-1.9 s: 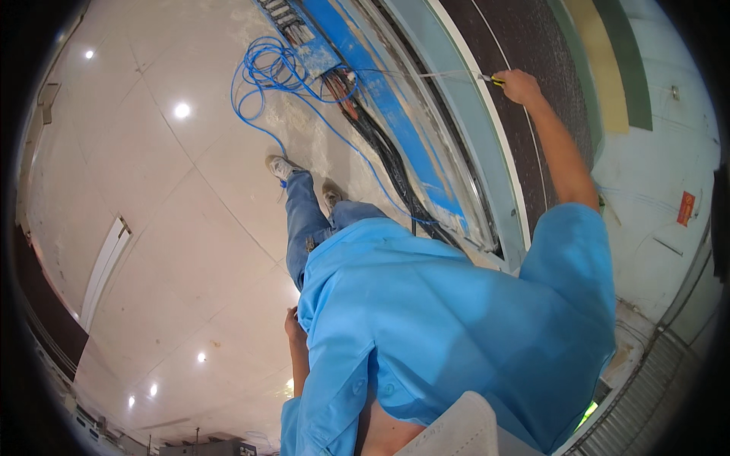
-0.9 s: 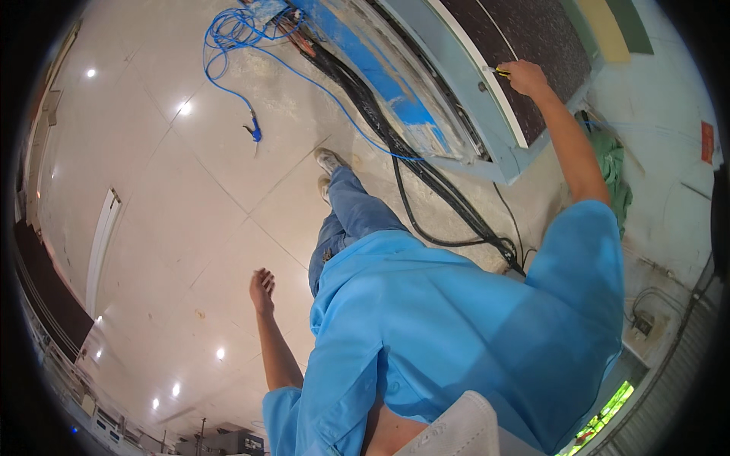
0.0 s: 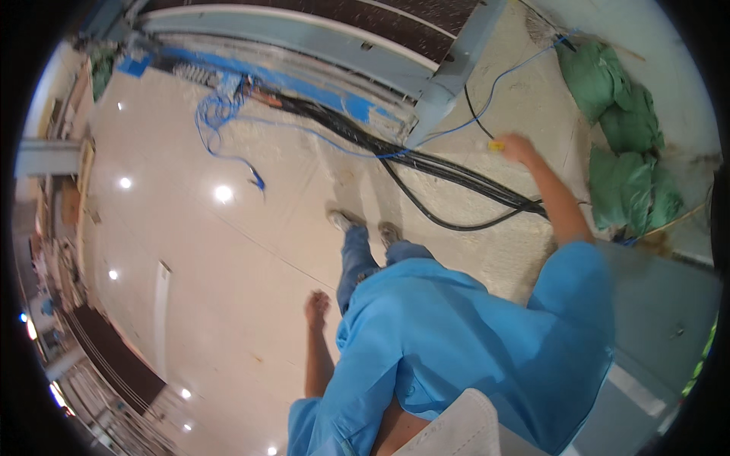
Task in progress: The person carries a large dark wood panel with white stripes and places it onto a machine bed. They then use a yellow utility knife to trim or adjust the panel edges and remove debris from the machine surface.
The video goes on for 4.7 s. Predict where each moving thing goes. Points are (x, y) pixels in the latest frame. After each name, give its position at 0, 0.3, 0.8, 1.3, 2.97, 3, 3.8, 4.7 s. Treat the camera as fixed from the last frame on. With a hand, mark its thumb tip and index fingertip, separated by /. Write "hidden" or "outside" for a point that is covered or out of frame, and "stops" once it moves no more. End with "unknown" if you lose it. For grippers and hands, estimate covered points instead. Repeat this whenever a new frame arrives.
yellow utility knife: (494, 146) (471, 280) (454, 294) (445, 334) hidden hidden (589, 134) (564, 5)
left hand: (312, 292)/(321, 292) (320, 301)/(326, 305) (308, 239)/(313, 237) (322, 351)/(324, 353) (525, 170)/(520, 174) (527, 163)/(521, 166) (493, 5)/outside outside
right hand: (501, 153)/(494, 145) (466, 285)/(469, 292) (454, 299)/(451, 305) (445, 336)/(445, 343) (521, 309)/(517, 314) (522, 303)/(519, 307) (590, 134)/(590, 136) (564, 6)/(563, 9)

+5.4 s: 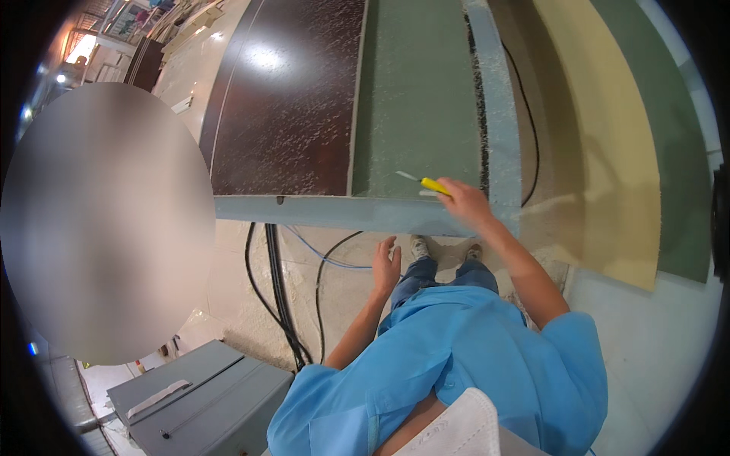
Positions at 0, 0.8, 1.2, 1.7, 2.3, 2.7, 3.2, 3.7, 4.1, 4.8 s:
yellow utility knife: (432, 186) (458, 118) (348, 164) (332, 169) (340, 128) (348, 66) (367, 51) (556, 186) (606, 103) (584, 63)
left hand: (399, 249)/(395, 239) (501, 201)/(493, 198) (487, 254)/(482, 252) (540, 266)/(536, 268) (556, 220)/(553, 224) (551, 222)/(548, 226) (538, 233)/(536, 234) (513, 253)/(511, 252) (535, 271)/(531, 273) (576, 193)/(568, 198)
right hand: (442, 197)/(442, 181) (471, 119)/(459, 112) (354, 150)/(350, 155) (334, 160)/(332, 161) (338, 118)/(336, 119) (349, 54)/(348, 58) (381, 45)/(374, 46) (566, 184)/(557, 183) (602, 106)/(602, 110) (584, 70)/(585, 73)

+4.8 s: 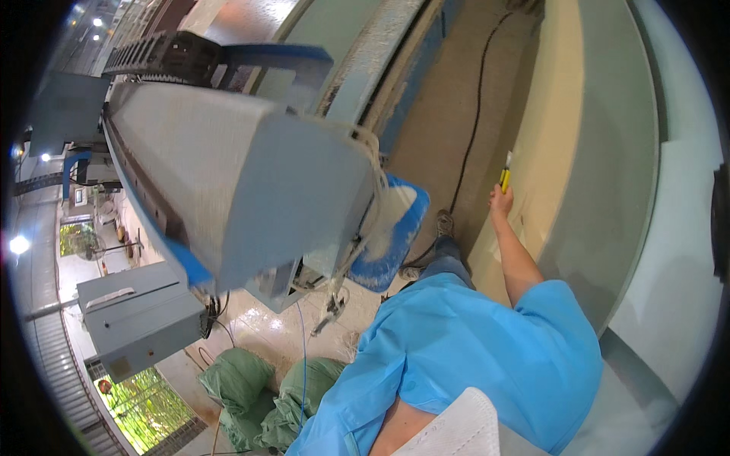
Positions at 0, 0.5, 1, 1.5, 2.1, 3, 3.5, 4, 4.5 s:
yellow utility knife: (505, 178) (429, 126) (303, 75) (264, 50) (301, 3) outside outside outside outside
left hand: (371, 309)/(370, 306) (392, 323)/(391, 320) (448, 286)/(451, 286) (501, 221)/(505, 221) (464, 105)/(464, 112) (515, 19)/(517, 26) (527, 23)/(529, 29) outside outside/(514, 1)
right hand: (496, 186)/(497, 190) (427, 136)/(427, 139) (305, 75)/(309, 72) (266, 45)/(264, 46) (302, 1)/(302, 0) outside outside outside outside

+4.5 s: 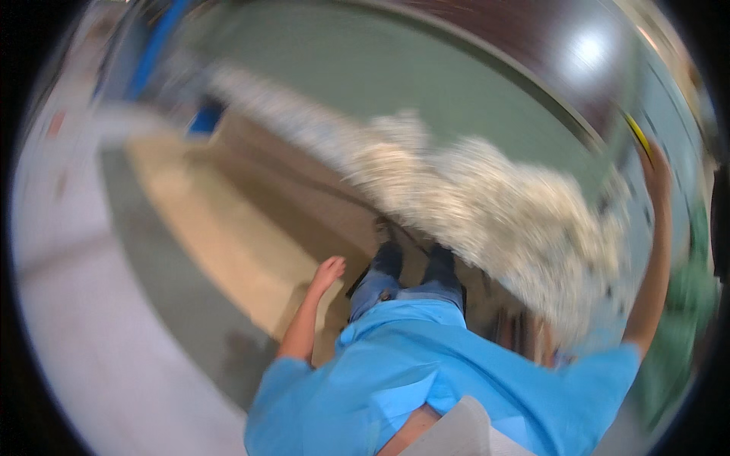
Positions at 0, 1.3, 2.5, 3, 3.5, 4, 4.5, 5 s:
yellow utility knife: (639, 136) (263, 175) hidden (202, 184) (188, 157) (179, 151) (165, 78) (158, 44)
left hand: (341, 261)/(345, 262) (219, 197)/(225, 198) (192, 146)/(194, 147) (182, 126)/(185, 127) (177, 118)/(180, 121) (170, 101)/(174, 104) (157, 95)/(160, 96) (163, 72)/(165, 74)
right hand: (639, 152)/(639, 141) (263, 180)/(271, 172) (228, 177)/(234, 181) (199, 184)/(199, 192) (187, 158)/(185, 165) (177, 151)/(176, 157) (162, 80)/(166, 81) (156, 45)/(160, 45)

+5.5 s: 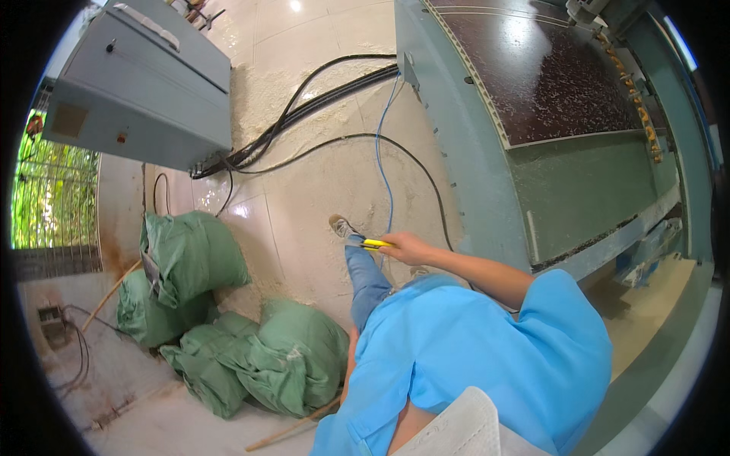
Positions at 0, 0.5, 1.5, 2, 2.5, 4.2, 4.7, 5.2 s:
yellow utility knife: (376, 244) (326, 150) (239, 155) (262, 35) (331, 0) outside stops
left hand: (352, 318)/(361, 318) (274, 176)/(289, 180) (245, 147)/(247, 155) (269, 30)/(268, 38) (337, 0)/(334, 5) outside/(376, 0) outside/(381, 0) outside
right hand: (382, 251)/(384, 247) (325, 162)/(327, 152) (470, 40)/(479, 47) (465, 43)/(471, 48) (461, 40)/(464, 45) (474, 8)/(474, 19) (474, 30)/(478, 38) (436, 47)/(433, 57)

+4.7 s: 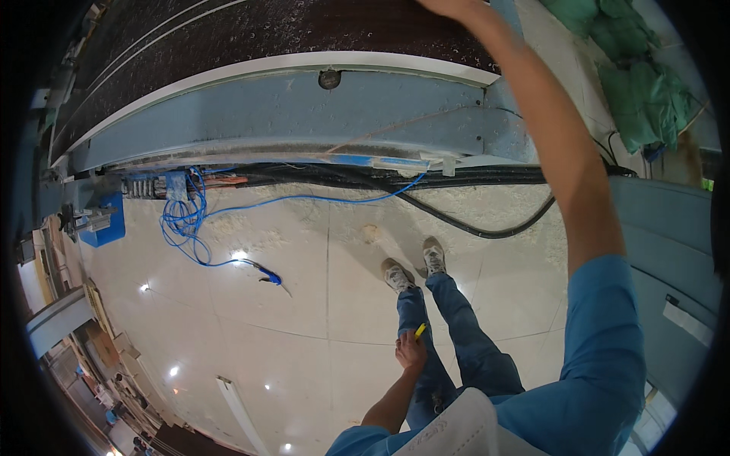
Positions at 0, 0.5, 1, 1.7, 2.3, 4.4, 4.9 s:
yellow utility knife: (420, 331) (419, 330) (416, 330) (380, 312) (439, 278) (539, 328) (541, 298)
left hand: (418, 337)/(414, 332) (418, 336)/(413, 332) (416, 336)/(411, 333) (386, 322)/(374, 321) (447, 287)/(440, 289) (547, 327)/(543, 329) (551, 297)/(545, 299)
right hand: outside outside (516, 249)/(520, 246) (493, 312)/(488, 308) (619, 350)/(617, 344) unknown

